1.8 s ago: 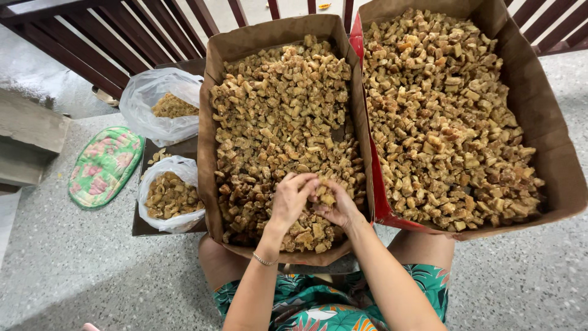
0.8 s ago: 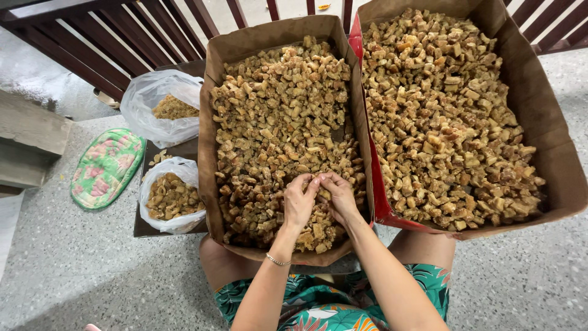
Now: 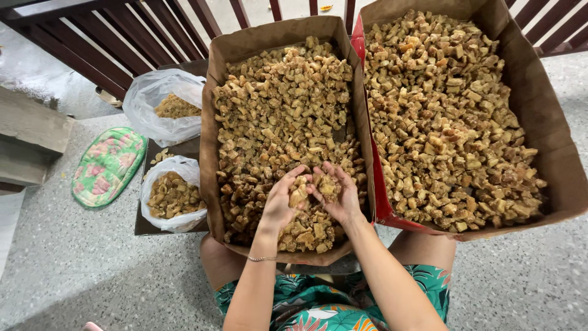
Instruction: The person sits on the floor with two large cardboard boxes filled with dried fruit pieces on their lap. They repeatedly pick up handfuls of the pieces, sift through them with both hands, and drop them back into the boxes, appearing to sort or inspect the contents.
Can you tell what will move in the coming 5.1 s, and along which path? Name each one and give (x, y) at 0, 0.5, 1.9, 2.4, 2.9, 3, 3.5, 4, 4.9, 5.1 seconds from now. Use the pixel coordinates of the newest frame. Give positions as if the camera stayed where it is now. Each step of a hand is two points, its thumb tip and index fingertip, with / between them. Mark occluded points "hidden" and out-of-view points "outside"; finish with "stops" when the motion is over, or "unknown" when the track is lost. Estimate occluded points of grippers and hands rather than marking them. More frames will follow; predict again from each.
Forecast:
handful of golden dried fruit pieces: (328, 188) (327, 187) (325, 190) (316, 192) (312, 184) (315, 190) (328, 188) (331, 188) (421, 132) (415, 135)
left hand: (288, 176)/(303, 168) (304, 176)/(312, 167) (297, 178)/(303, 168) (312, 184)/(313, 171) (300, 176)/(306, 174) (307, 181)/(307, 181) (314, 183)/(318, 177) (310, 180)/(309, 161) (303, 213)/(280, 184) (303, 213)/(282, 186)
right hand: (339, 166)/(325, 162) (352, 163)/(321, 167) (334, 170)/(318, 168) (318, 178)/(311, 178) (320, 176)/(315, 177) (319, 178)/(315, 178) (338, 171)/(324, 169) (346, 167)/(324, 167) (449, 111)/(420, 116) (456, 92)/(464, 100)

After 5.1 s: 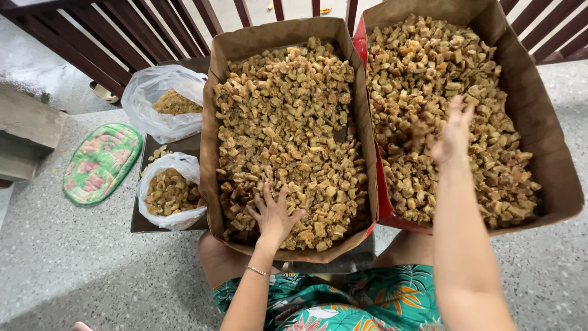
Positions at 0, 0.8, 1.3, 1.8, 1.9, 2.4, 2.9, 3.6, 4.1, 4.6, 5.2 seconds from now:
handful of golden dried fruit pieces: hidden hidden (326, 185) (323, 182) (323, 182) (325, 187) (324, 185) (336, 180) (337, 179) (330, 182) (327, 181)
left hand: (304, 212)/(283, 185) (299, 184)/(297, 176) (284, 159)/(296, 158) (301, 164)/(311, 158) (299, 161)/(310, 156) (316, 165)/(323, 162) (312, 173)/(317, 167) (302, 205)/(302, 184) (310, 206)/(308, 187) (320, 192)/(330, 168) (308, 186)/(318, 156)
right hand: (460, 94)/(467, 103) (340, 164)/(331, 163) (347, 163)/(318, 157) (348, 162)/(315, 159) (349, 159)/(313, 156) (351, 161)/(314, 163) (350, 162)/(315, 162) (348, 165)/(336, 158) (354, 162)/(335, 156) (346, 162)/(320, 158) (341, 166)/(323, 158)

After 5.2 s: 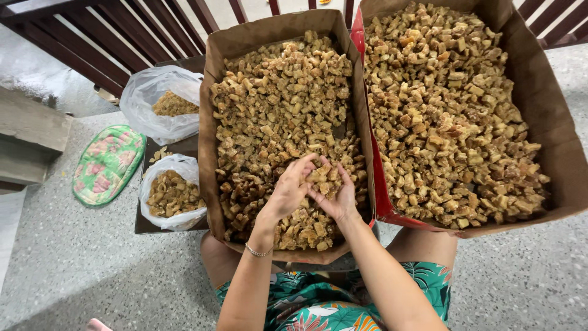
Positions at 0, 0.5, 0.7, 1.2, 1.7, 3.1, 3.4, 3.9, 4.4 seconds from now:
handful of golden dried fruit pieces: (325, 179) (323, 182) (321, 182) (399, 143) hidden hidden hidden hidden hidden
left hand: (305, 185)/(315, 155) (301, 168)/(297, 141) (300, 163)/(295, 142) (261, 193)/(251, 180) (278, 181)/(273, 182) (193, 158)/(194, 152) (273, 177)/(265, 166) (294, 186)/(291, 172) (289, 173)/(295, 166)
right hand: (339, 164)/(321, 156) (337, 164)/(316, 159) (336, 165)/(314, 159) (433, 129)/(410, 128) (463, 119)/(467, 114) (334, 166)/(326, 162) (321, 161)/(313, 158) (299, 176)/(293, 172) (314, 173)/(307, 163)

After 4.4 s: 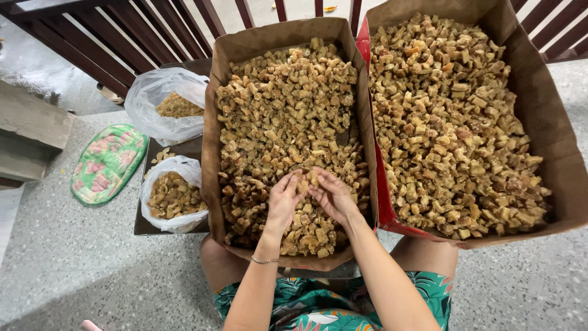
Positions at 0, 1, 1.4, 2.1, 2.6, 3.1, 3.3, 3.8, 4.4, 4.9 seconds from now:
handful of golden dried fruit pieces: (309, 181) (325, 189) (316, 185) (313, 194) (326, 193) (319, 189) (316, 192) (326, 190) (320, 194) (319, 196)
left hand: (295, 178)/(301, 171) (320, 192)/(316, 179) (321, 193)/(310, 184) (299, 193)/(300, 187) (290, 164)/(300, 146) (299, 177)/(311, 173) (304, 183)/(314, 174) (319, 192)/(322, 177) (308, 186)/(315, 173) (310, 181)/(309, 171)
right hand: (320, 178)/(313, 169) (332, 172)/(320, 172) (334, 177)/(323, 168) (313, 184)/(305, 184) (332, 172)/(320, 175) (327, 173)/(315, 173) (321, 178)/(310, 178) (337, 171)/(321, 167) (324, 176)/(313, 182) (319, 180)/(313, 180)

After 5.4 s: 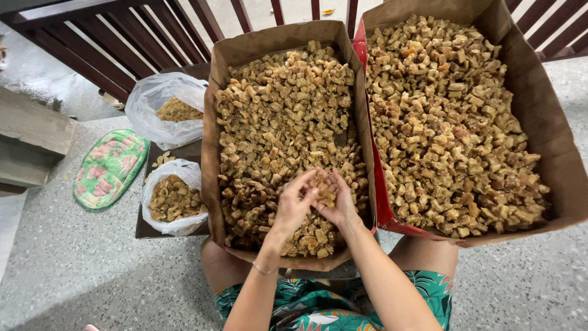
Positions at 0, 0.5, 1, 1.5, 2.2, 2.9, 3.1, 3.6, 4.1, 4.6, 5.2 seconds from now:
handful of golden dried fruit pieces: (324, 188) (380, 161) hidden hidden hidden hidden hidden hidden hidden hidden hidden
handful of golden dried fruit pieces: hidden hidden hidden (321, 189) (326, 187) (330, 200) (331, 201) (321, 194) stops
left hand: (314, 190)/(314, 173) (324, 253)/(322, 218) (288, 212)/(289, 201) (315, 168)/(314, 166) (286, 166)/(306, 165) (322, 200)/(326, 195) (322, 198)/(320, 194) (302, 190)/(305, 189) (156, 194)/(155, 196) (265, 172)/(282, 177) (320, 197)/(322, 176)
right hand: (334, 170)/(318, 169) (388, 138)/(384, 141) (419, 123)/(423, 122) (334, 169)/(316, 171) (338, 171)/(315, 166) (354, 170)/(315, 165) (350, 170)/(311, 168) (341, 169)/(310, 169) (336, 171)/(318, 170) (332, 174)/(317, 175) (338, 172)/(316, 176)

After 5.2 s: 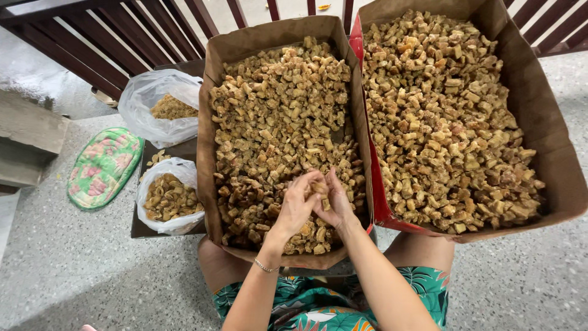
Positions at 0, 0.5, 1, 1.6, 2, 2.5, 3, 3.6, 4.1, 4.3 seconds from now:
handful of golden dried fruit pieces: (321, 190) (337, 185) (335, 184) (334, 182) (330, 186) stops
left hand: (317, 194)/(320, 174) (283, 181)/(290, 160) (297, 227)/(285, 198) (294, 222)/(293, 199) (305, 183)/(311, 172) (262, 181)/(246, 159) (276, 206)/(257, 188) (279, 188)/(280, 182) (317, 181)/(322, 168) (324, 178)/(326, 167)
right hand: (335, 169)/(313, 173) (345, 167)/(335, 164) (342, 173)/(334, 156) (345, 169)/(332, 158) (355, 165)/(324, 157) (348, 166)/(327, 160) (340, 169)/(325, 159) (341, 168)/(323, 159) (345, 166)/(318, 165) (345, 165)/(319, 163)

